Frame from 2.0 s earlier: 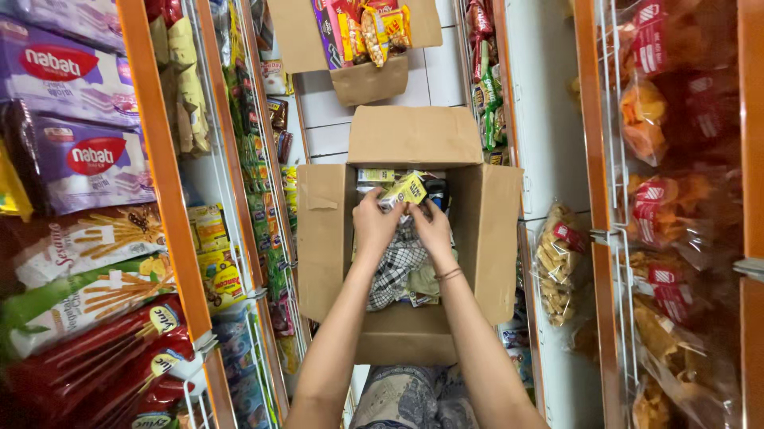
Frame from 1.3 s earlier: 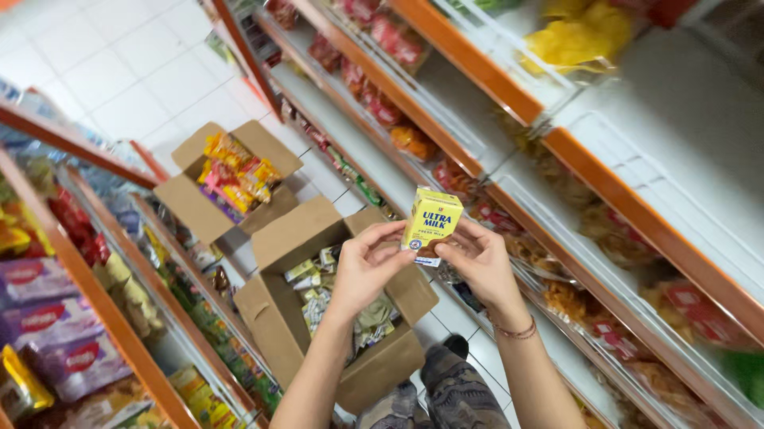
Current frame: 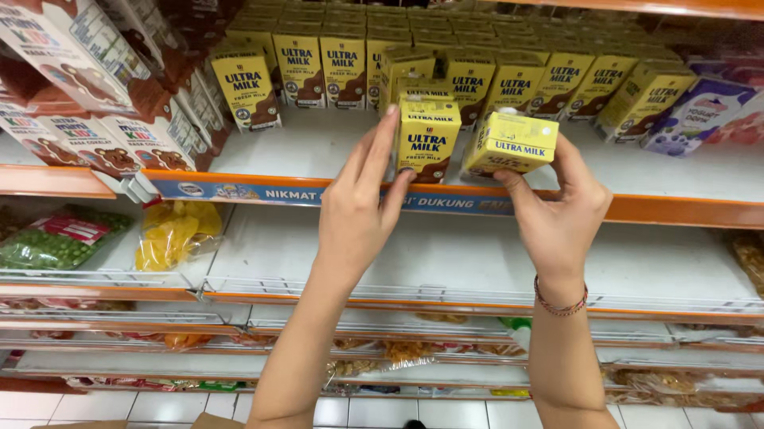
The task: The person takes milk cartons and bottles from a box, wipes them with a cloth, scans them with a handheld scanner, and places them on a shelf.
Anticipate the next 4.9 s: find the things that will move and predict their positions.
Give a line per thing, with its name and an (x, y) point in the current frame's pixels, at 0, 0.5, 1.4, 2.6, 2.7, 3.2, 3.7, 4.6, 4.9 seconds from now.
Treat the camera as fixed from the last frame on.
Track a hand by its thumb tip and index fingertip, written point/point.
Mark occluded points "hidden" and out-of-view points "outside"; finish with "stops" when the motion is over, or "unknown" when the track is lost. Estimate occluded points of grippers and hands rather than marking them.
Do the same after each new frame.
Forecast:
yellow Ultra Milk carton: (510, 145) (488, 139) (480, 140) hidden hidden hidden hidden hidden hidden
left hand: (408, 170)/(389, 109) (410, 166)/(399, 101) (405, 167)/(391, 103) outside outside outside outside outside outside
right hand: (503, 167)/(534, 126) (483, 163)/(504, 132) (473, 167)/(494, 153) outside outside outside outside outside outside

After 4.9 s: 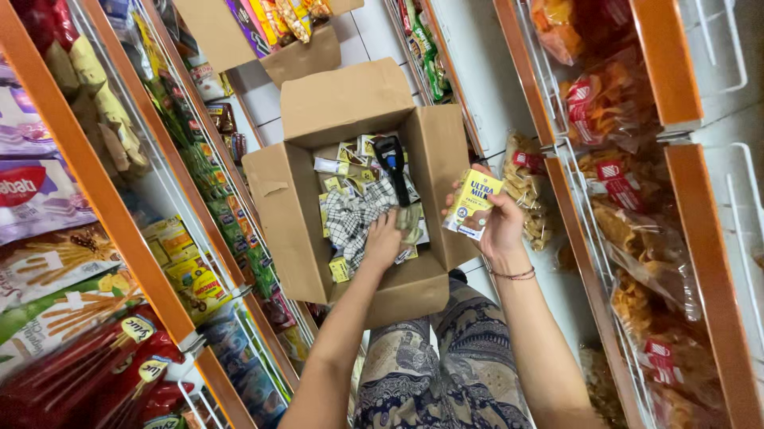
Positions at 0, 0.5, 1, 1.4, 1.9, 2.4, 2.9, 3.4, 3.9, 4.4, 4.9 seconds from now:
yellow Ultra Milk carton: (474, 204) (509, 236) (525, 250) (549, 271) (499, 322) (602, 337) (488, 268) (583, 292) (556, 283) (583, 268) (606, 298)
pale green cloth: (411, 223) (487, 266) (504, 318) (513, 332) (506, 318) (458, 345) (481, 287) (506, 335) (515, 323) (423, 305) (478, 269)
left hand: (405, 245)/(406, 230) (500, 314)/(491, 263) (534, 346)/(546, 302) (530, 386)/(563, 356) (511, 359)/(542, 314) (468, 389)/(480, 356) (507, 364)/(511, 237) (458, 411)/(530, 356) (534, 394)/(562, 292) (433, 330)/(460, 276) (502, 289)/(502, 256)
right hand: (490, 194)/(474, 165) (502, 251)/(490, 213) (561, 255)/(524, 200) (587, 277)/(551, 209) (492, 321)/(487, 264) (625, 378)/(629, 277) (509, 304)/(511, 239) (610, 353)/(557, 199) (503, 310)/(513, 221) (663, 290)/(600, 220) (532, 270)/(667, 291)

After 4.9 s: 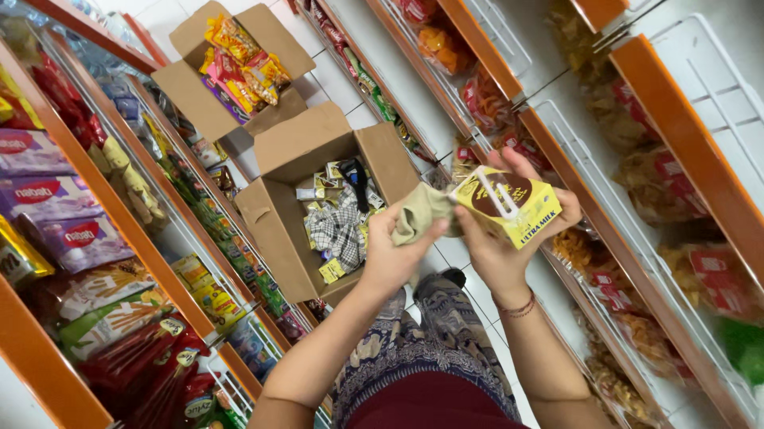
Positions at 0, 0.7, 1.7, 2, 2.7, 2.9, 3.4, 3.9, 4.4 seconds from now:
yellow Ultra Milk carton: (506, 205) (451, 205) (438, 177) (433, 166) (442, 210) (444, 195) (447, 159) (487, 154) (491, 189)
pale green cloth: (420, 213) (383, 216) stops
black-and-white checkered cloth: (337, 229) (346, 204) (435, 194) (474, 205) (443, 170) (491, 195) (481, 214) (488, 210) (409, 183)
black handheld barcode scanner: (355, 181) (355, 181) (355, 181) (355, 181) (355, 181) (355, 181) (355, 181) (355, 181) (365, 168)
left hand: (444, 227)/(440, 203) (370, 208)/(354, 191) (443, 230)/(416, 185) (458, 255)/(460, 221) (408, 187)/(403, 176) (451, 226)/(442, 203) (454, 250)/(461, 215) (453, 242)/(438, 205) (398, 204)/(377, 184)
right hand: (456, 201)/(539, 186) (444, 213)/(448, 195) (439, 224)/(413, 193) (465, 197)/(440, 177) (446, 222)/(430, 195) (513, 183)/(461, 164) (491, 178)/(467, 160) (503, 182)/(467, 161) (513, 175)/(481, 162)

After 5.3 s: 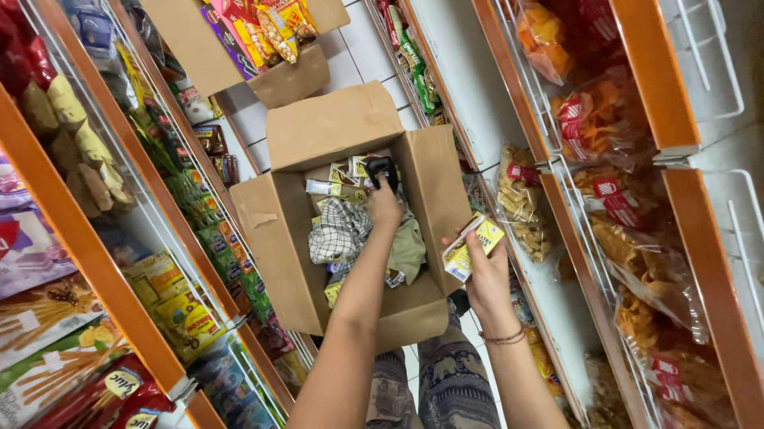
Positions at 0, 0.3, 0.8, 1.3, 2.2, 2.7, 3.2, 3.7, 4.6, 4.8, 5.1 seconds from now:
yellow Ultra Milk carton: (473, 247) (469, 248) (472, 234) (478, 241) (488, 264) (624, 328) outside hidden hidden hidden hidden
black handheld barcode scanner: (381, 174) (389, 188) (422, 317) (434, 352) (392, 242) (374, 255) stops
left hand: (396, 201)/(377, 173) (401, 199)/(384, 179) (426, 365)/(420, 327) (432, 403)/(430, 360) (430, 261)/(420, 248) (592, 392)/(622, 316) unknown
right hand: (472, 234)/(472, 226) (468, 234)/(470, 226) (472, 220)/(476, 209) (479, 225)/(484, 212) (488, 250)/(496, 241) (595, 346)/(663, 291) outside unknown

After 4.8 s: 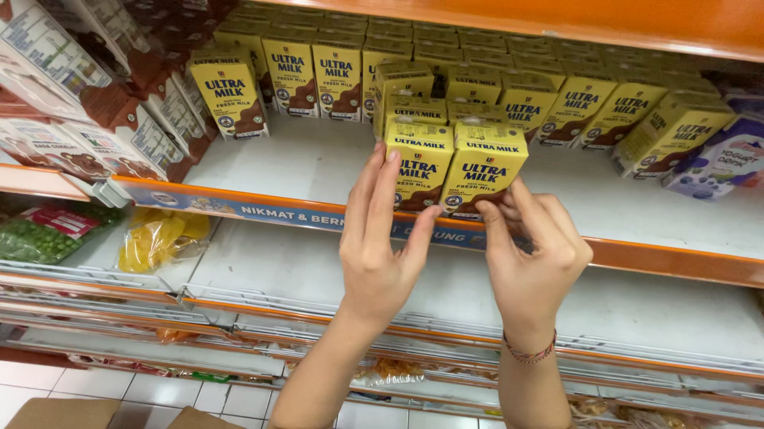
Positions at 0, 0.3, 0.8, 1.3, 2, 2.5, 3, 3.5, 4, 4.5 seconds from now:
yellow Ultra Milk carton: (482, 170) (477, 174) (484, 200) stops
yellow Ultra Milk carton: hidden hidden hidden hidden hidden hidden outside outside outside (338, 398)
left hand: (430, 204)/(392, 154) (400, 196)/(382, 147) (395, 202)/(367, 157) (247, 371)/(217, 358) outside outside outside outside outside outside/(307, 372)
right hand: (486, 199)/(510, 168) (480, 204)/(503, 175) (477, 203)/(540, 173) (292, 338)/(303, 316) outside outside outside outside outside/(215, 410) (354, 404)/(358, 349)

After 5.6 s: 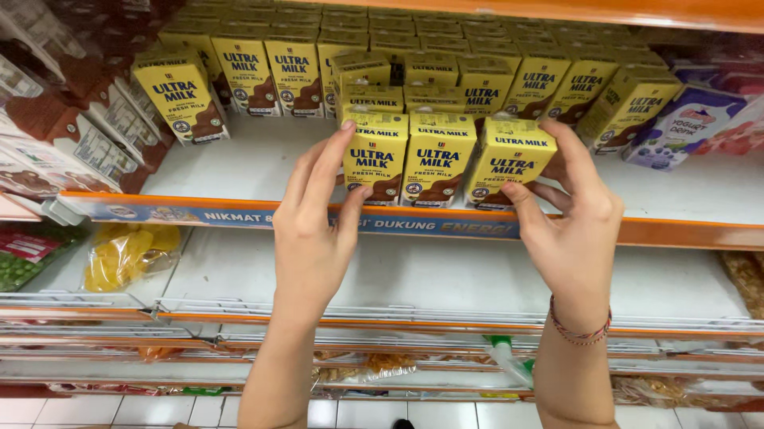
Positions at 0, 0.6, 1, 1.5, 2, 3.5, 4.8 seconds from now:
yellow Ultra Milk carton: (510, 163) (500, 160) (499, 160) (491, 171) hidden hidden hidden
left hand: (362, 188)/(348, 125) (363, 187)/(339, 140) (364, 187)/(342, 141) (302, 261)/(266, 235) outside outside outside
right hand: (509, 178)/(546, 120) (506, 182)/(531, 155) (503, 186)/(529, 159) (432, 258)/(451, 245) (206, 408)/(195, 401) outside outside

